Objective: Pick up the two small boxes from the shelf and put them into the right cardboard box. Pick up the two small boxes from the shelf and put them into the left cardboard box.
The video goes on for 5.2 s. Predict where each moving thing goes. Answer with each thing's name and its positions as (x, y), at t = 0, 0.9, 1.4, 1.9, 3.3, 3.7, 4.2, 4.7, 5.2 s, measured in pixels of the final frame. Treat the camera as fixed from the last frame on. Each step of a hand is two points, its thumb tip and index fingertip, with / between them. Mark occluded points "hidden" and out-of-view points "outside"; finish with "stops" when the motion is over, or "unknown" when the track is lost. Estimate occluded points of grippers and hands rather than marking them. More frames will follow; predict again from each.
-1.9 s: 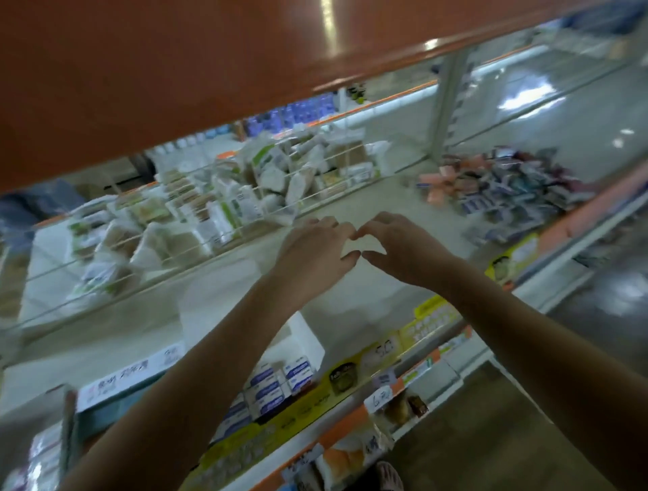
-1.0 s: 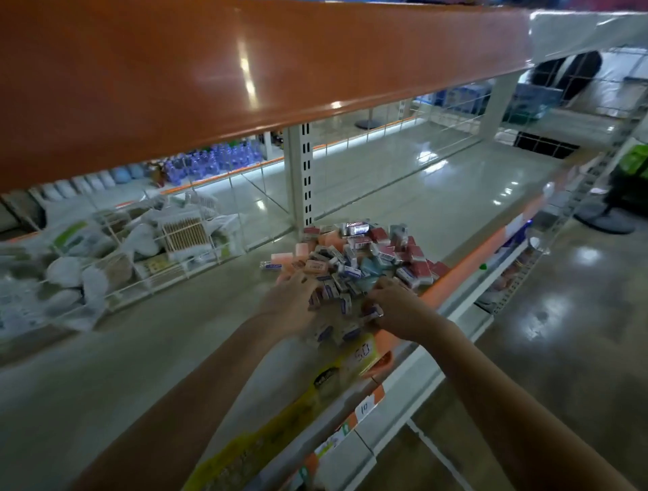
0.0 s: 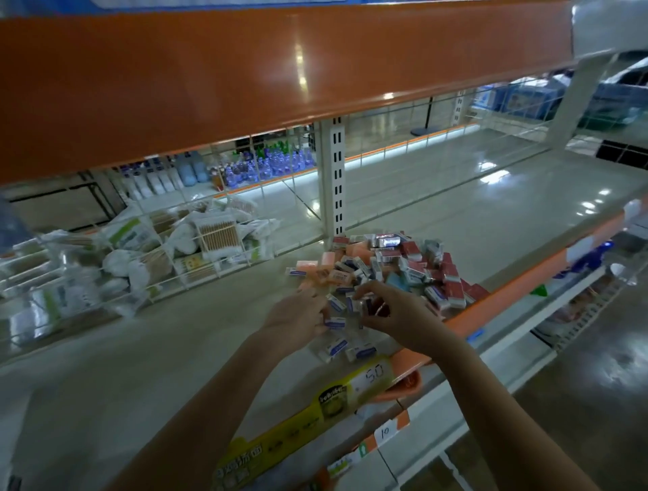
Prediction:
white and blue eraser box: (369, 304) (66, 399) outside outside outside stops
left hand: (329, 322)/(327, 310) outside outside outside outside/(1, 474) outside (212, 378)/(228, 350) (383, 293)/(384, 274) (412, 266)/(408, 250)
right hand: (357, 319)/(352, 299) (69, 419)/(52, 399) outside outside (13, 471)/(28, 469) (5, 472)/(31, 463) (229, 366)/(238, 336) (420, 300)/(420, 289) (436, 270)/(455, 266)

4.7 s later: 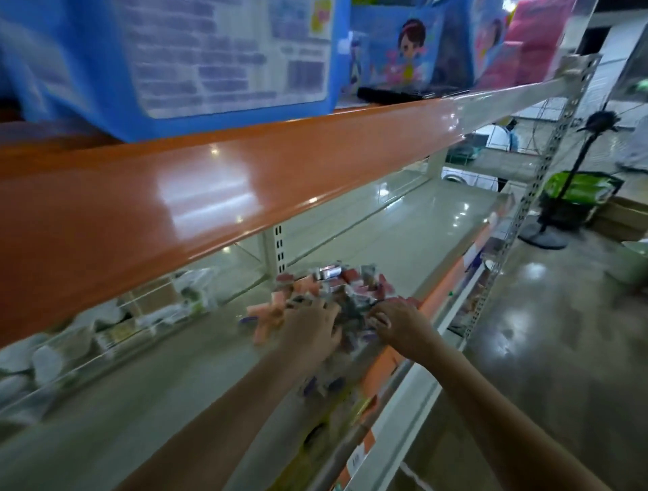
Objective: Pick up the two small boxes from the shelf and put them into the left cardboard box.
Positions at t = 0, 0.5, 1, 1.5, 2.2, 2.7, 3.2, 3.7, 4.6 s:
red and white eraser box: hidden hidden (349, 298) (338, 302) (312, 321) (112, 445) hidden hidden hidden
red and white eraser box: hidden hidden (376, 291) (362, 285) (347, 302) (170, 394) outside hidden hidden
left hand: (342, 322)/(337, 304) (357, 291)/(350, 277) (349, 297)/(347, 280) (333, 294)/(330, 291) (297, 318)/(309, 329) (72, 446)/(94, 446) unknown
right hand: (372, 321)/(370, 311) (377, 291)/(389, 284) (374, 298)/(370, 280) (364, 285)/(352, 285) (352, 310)/(342, 298) (179, 384)/(153, 384) outside unknown

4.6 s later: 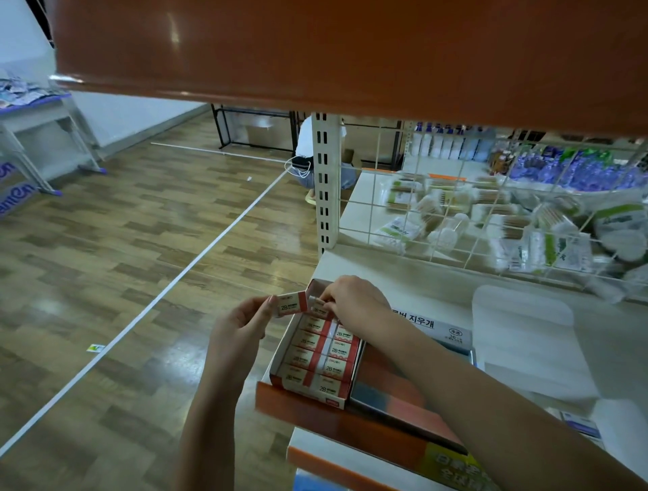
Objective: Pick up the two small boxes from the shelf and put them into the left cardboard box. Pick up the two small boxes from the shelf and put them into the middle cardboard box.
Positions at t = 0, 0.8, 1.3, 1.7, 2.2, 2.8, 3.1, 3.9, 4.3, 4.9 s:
red and white eraser box: (292, 303) (313, 291) (347, 301) (351, 302) (350, 303) (369, 308) stops
red and white eraser box: (319, 308) (352, 320) stops
left hand: (270, 297)/(281, 299) (300, 278)/(303, 280) (340, 286)/(333, 282) (344, 285)/(334, 293) (336, 287)/(328, 300) (361, 267)/(350, 268) (566, 297)/(549, 271) outside outside outside
right hand: (337, 301)/(327, 304) (350, 272)/(343, 269) (369, 289)/(367, 288) (367, 289)/(368, 290) (364, 288)/(368, 288) (382, 282)/(379, 271) (554, 307)/(549, 274) outside outside outside

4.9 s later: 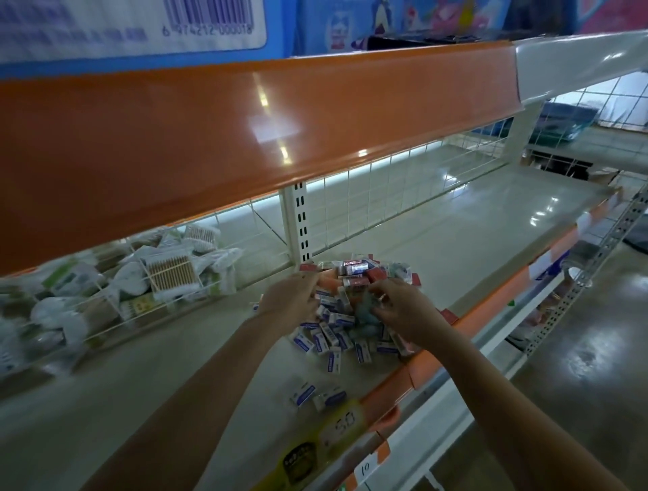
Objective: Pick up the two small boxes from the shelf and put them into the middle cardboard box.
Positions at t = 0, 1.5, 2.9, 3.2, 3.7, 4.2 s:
white and blue eraser box: hidden (158, 382) outside outside hidden hidden
teal eraser: (371, 302) (212, 360) outside outside outside outside
left hand: (318, 295)/(320, 279) (152, 391)/(147, 370) outside outside outside outside
right hand: (367, 305)/(365, 289) (217, 346)/(219, 359) outside outside outside outside

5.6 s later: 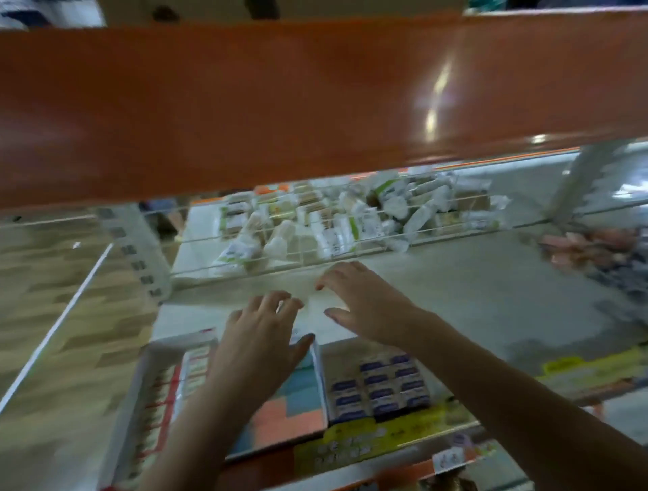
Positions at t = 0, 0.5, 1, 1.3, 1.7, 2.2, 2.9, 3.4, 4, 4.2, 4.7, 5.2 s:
salmon orange eraser: hidden hidden hidden hidden (599, 260) (609, 257) outside (582, 256) (413, 316) (349, 337) (229, 368) (211, 382)
teal eraser: hidden hidden hidden hidden hidden outside outside (622, 256) (455, 299) (391, 318) (278, 357) (268, 381)
left hand: (317, 327)/(309, 291) (581, 282)/(563, 258) (618, 265)/(609, 246) (602, 265)/(600, 237) (590, 259)/(598, 243) (607, 258)/(607, 244) (642, 246)/(647, 243) (568, 247)/(582, 254) (396, 309)/(410, 313) (334, 330)/(346, 335) (213, 366)/(227, 358) (199, 378)/(209, 368)
right hand: (320, 305)/(310, 277) (583, 283)/(580, 258) outside outside outside outside outside (620, 267)/(615, 243) (457, 314)/(443, 291) (393, 333)/(379, 312) (273, 367)/(258, 344) (256, 388)/(248, 367)

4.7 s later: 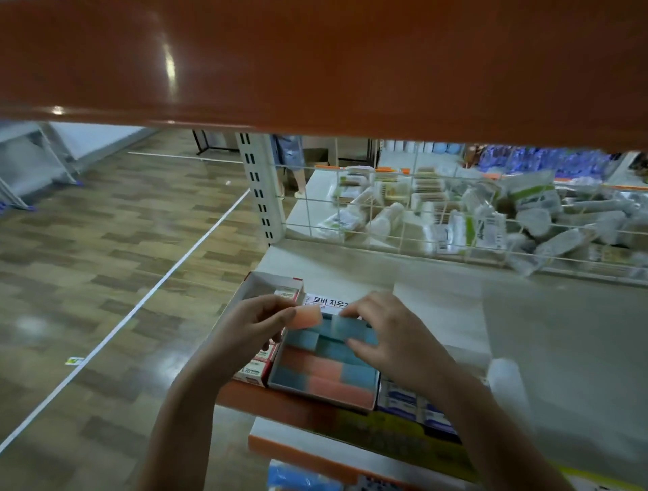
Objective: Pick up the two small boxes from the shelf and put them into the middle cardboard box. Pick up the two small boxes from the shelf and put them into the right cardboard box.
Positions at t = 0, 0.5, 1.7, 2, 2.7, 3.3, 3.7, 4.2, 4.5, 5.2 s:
salmon orange eraser: (305, 317) (288, 321) (352, 345) (358, 352) (363, 355) hidden hidden hidden hidden hidden
teal eraser: (348, 326) (333, 344) hidden hidden hidden hidden hidden hidden hidden hidden
left hand: (293, 309)/(306, 308) (280, 314)/(290, 309) (348, 334)/(354, 332) (358, 340)/(362, 333) (364, 357)/(367, 340) (513, 318)/(515, 296) outside outside outside outside
right hand: (341, 333)/(335, 307) (321, 344)/(320, 323) (367, 333)/(385, 314) (374, 337)/(393, 321) (377, 343)/(389, 353) (508, 333)/(515, 314) outside outside outside outside

